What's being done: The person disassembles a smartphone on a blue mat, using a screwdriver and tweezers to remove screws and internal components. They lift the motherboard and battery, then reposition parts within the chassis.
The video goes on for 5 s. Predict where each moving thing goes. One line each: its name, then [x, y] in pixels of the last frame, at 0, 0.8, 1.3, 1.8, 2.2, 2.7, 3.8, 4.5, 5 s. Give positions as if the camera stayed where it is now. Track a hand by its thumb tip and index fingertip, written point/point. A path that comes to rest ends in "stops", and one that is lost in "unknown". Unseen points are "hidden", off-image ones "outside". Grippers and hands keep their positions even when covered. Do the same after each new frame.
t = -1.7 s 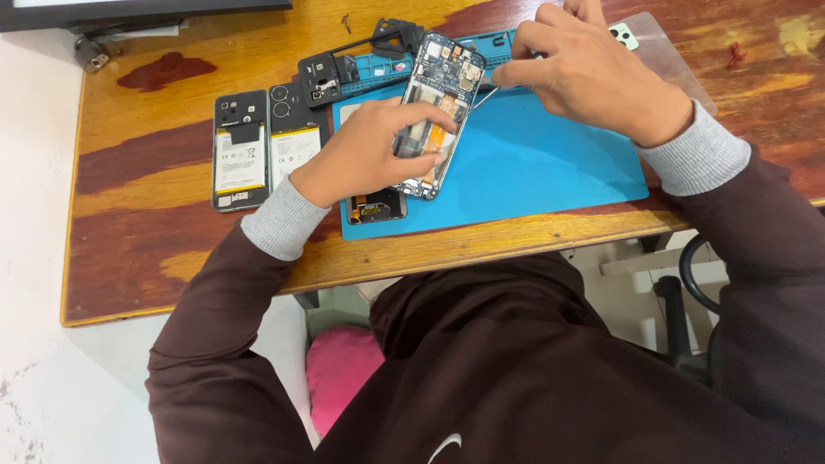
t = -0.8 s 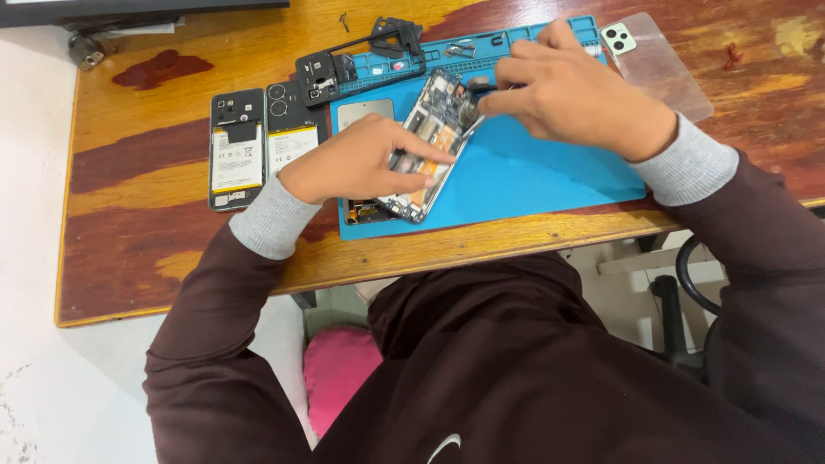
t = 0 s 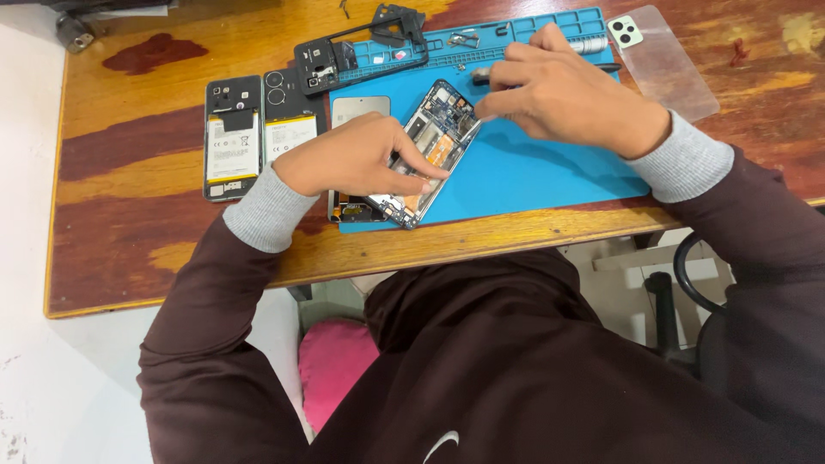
right hand: [503, 115]/[482, 119] [500, 122]/[481, 123] [503, 115]/[481, 116] [498, 122]/[477, 124] [504, 117]/[483, 116] [496, 130]/[475, 133] [501, 125]/[486, 126] stops

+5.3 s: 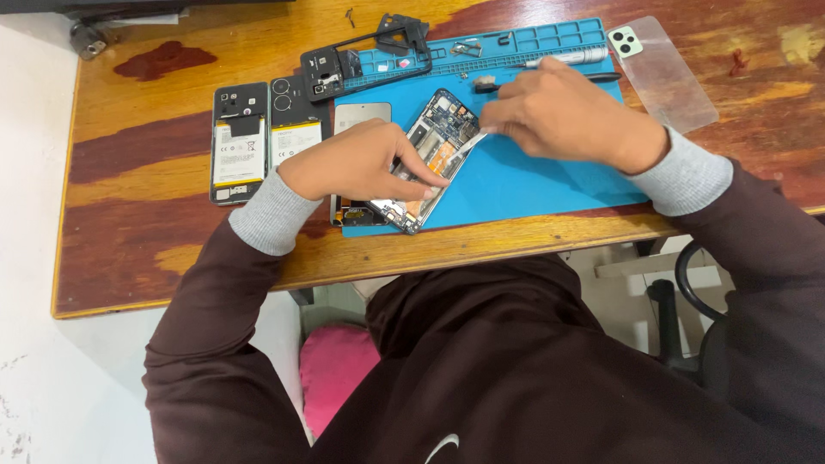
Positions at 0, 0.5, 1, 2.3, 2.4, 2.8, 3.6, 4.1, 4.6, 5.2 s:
opened smartphone chassis: [427, 160] [425, 159] [427, 159] [426, 142] [431, 116] [433, 90] [434, 90] [432, 91] [418, 68] [414, 68]
thin metal pry tool: [477, 139] [481, 135] [479, 144] [472, 118] [466, 106] [471, 107] [467, 126] [464, 126] [468, 109] hidden
left hand: [427, 198]/[443, 189] [424, 199]/[442, 189] [428, 197]/[448, 188] [417, 128]/[424, 71] [413, 111]/[410, 56] [412, 101]/[384, 18] [413, 145]/[401, 28] [412, 142]/[399, 30] [414, 119]/[397, 40] [412, 121]/[399, 42]
right hand: [510, 128]/[493, 125] [499, 127]/[492, 123] [496, 138]/[497, 131] [479, 128]/[474, 111] [483, 119]/[469, 98] [481, 115]/[466, 97] [497, 130]/[482, 125] [495, 127]/[478, 127] [494, 112]/[485, 102] [496, 110]/[436, 108]

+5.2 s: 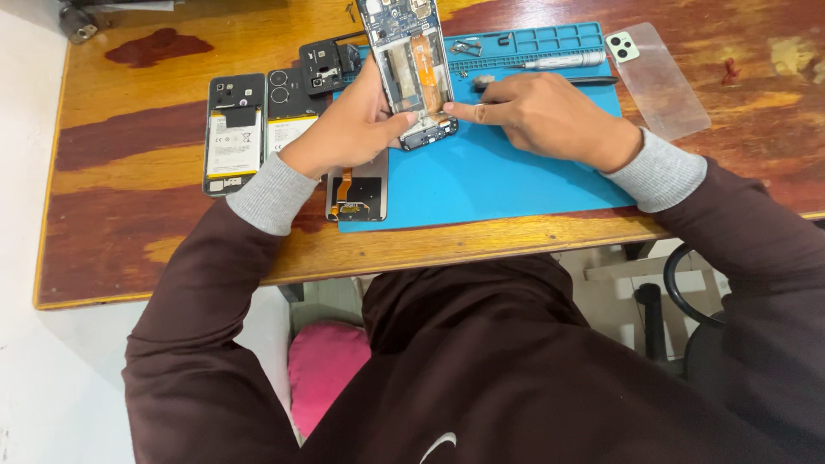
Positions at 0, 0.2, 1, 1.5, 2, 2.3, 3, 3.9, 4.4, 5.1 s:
left hand: [410, 118]/[399, 38] [411, 117]/[398, 38] [408, 117]/[398, 40] [408, 116]/[397, 42] [412, 115]/[401, 41] [410, 116]/[402, 47] [410, 115]/[398, 41] [420, 127]/[416, 95] stops
right hand: [494, 110]/[435, 106] [497, 111]/[434, 109] [490, 114]/[430, 101] [491, 115]/[428, 104] [496, 119]/[431, 110] [500, 115]/[431, 105] [472, 133]/[439, 109] [475, 120]/[470, 104] [487, 120]/[486, 107] [487, 121]/[497, 111]

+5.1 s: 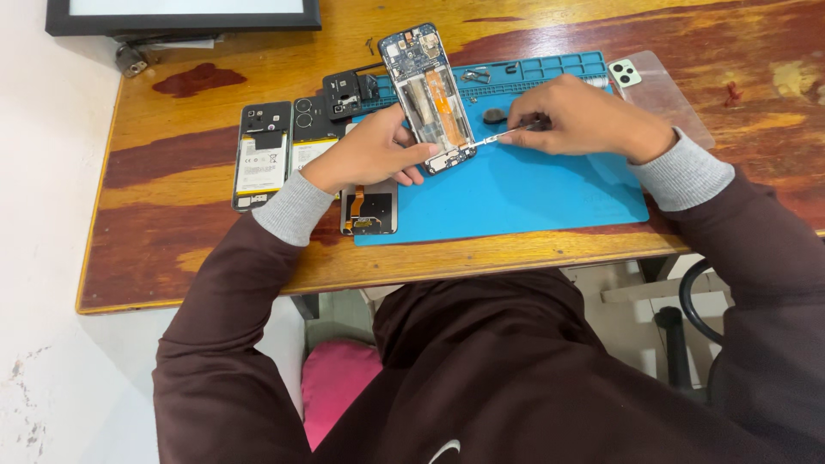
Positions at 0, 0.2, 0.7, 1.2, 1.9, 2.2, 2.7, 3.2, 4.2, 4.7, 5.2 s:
opened smartphone chassis: [427, 99] [428, 95] [408, 69] [403, 64] [410, 67] [415, 71] [428, 97] [456, 122] [456, 153] stops
thin metal pry tool: [492, 139] [491, 141] [490, 113] [488, 108] [490, 111] [492, 113] [485, 142] [514, 131] [545, 120] [562, 106] [553, 105]
left hand: [434, 148]/[431, 115] [434, 143]/[437, 115] [426, 117]/[422, 90] [421, 112]/[418, 85] [428, 116]/[422, 90] [432, 123]/[429, 93] [458, 169]/[457, 133] [437, 167]/[427, 73] [434, 190]/[445, 145] [433, 190]/[441, 152] [432, 189]/[436, 153]
right hand: [497, 143]/[507, 133] [497, 146]/[505, 139] [494, 121]/[493, 114] [489, 116]/[482, 113] [495, 119]/[494, 118] [494, 115]/[494, 123] [478, 198]/[473, 89] [513, 173]/[489, 88] [558, 129]/[546, 110] [561, 113]/[556, 104] [542, 108]/[548, 113]

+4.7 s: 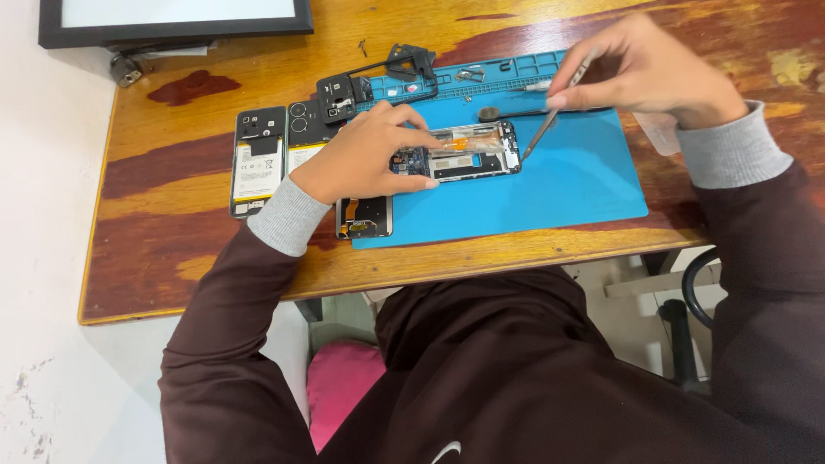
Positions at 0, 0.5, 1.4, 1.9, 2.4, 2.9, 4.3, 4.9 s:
thin metal pry tool: [558, 103] [552, 101] [559, 99] [568, 86] [579, 70] [538, 110] [541, 111] [532, 109]
small phone circuit board: [511, 148] [511, 148] [511, 148] [515, 144] [529, 132] [530, 130] [522, 125] [538, 108]
left hand: [431, 191]/[438, 152] [430, 190]/[433, 153] [429, 191]/[435, 152] [430, 192]/[436, 152] [429, 190]/[435, 152] [430, 191]/[436, 152] [422, 154]/[419, 102] [387, 159]/[355, 110]
right hand: [558, 109]/[552, 101] [538, 105]/[545, 110] [542, 118]/[546, 119] [548, 107]/[543, 114] [560, 58]/[551, 99] [538, 143]/[530, 126] [540, 133]/[544, 114] [549, 121]/[545, 101]

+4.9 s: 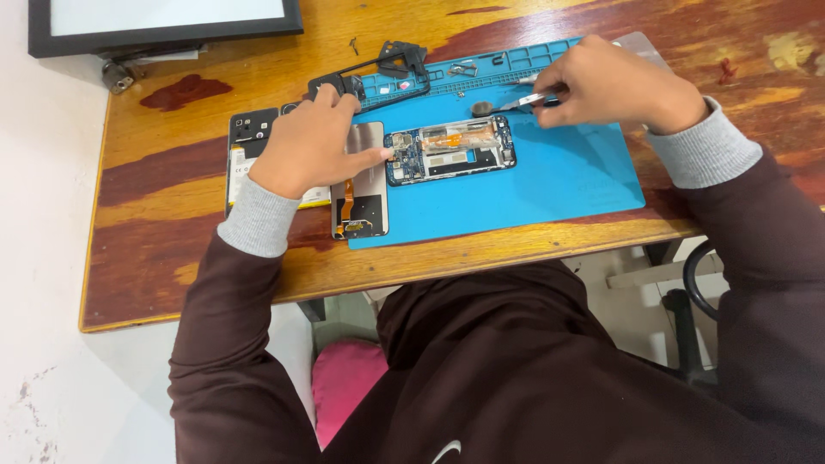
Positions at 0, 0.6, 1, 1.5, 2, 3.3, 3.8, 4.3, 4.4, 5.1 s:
thin metal pry tool: [526, 102] [516, 114] [519, 114] [529, 81] [529, 81] [529, 81] [529, 81] [529, 81] [529, 81] hidden
small phone circuit board: [532, 101] [527, 95] [524, 92] [518, 86] [518, 86] [518, 86] [518, 86] [518, 86] [518, 86] hidden
black cleaning brush: [518, 108] [518, 108] [518, 108] [525, 86] [469, 134] [456, 151] [429, 156] [443, 129] [437, 143] [446, 126]
left hand: [383, 158]/[349, 109] [387, 156]/[351, 105] [386, 156]/[350, 109] [389, 155]/[353, 107] [385, 154]/[354, 102] [415, 186]/[407, 128] [423, 184]/[414, 126] stops
right hand: [544, 114]/[539, 93] [510, 126]/[505, 103] [513, 131]/[508, 100] [547, 93]/[544, 77] [506, 155]/[502, 136] [492, 155]/[483, 144] [497, 149]/[492, 140] [501, 127]/[497, 117] [495, 143]/[489, 135] [499, 128]/[491, 115]

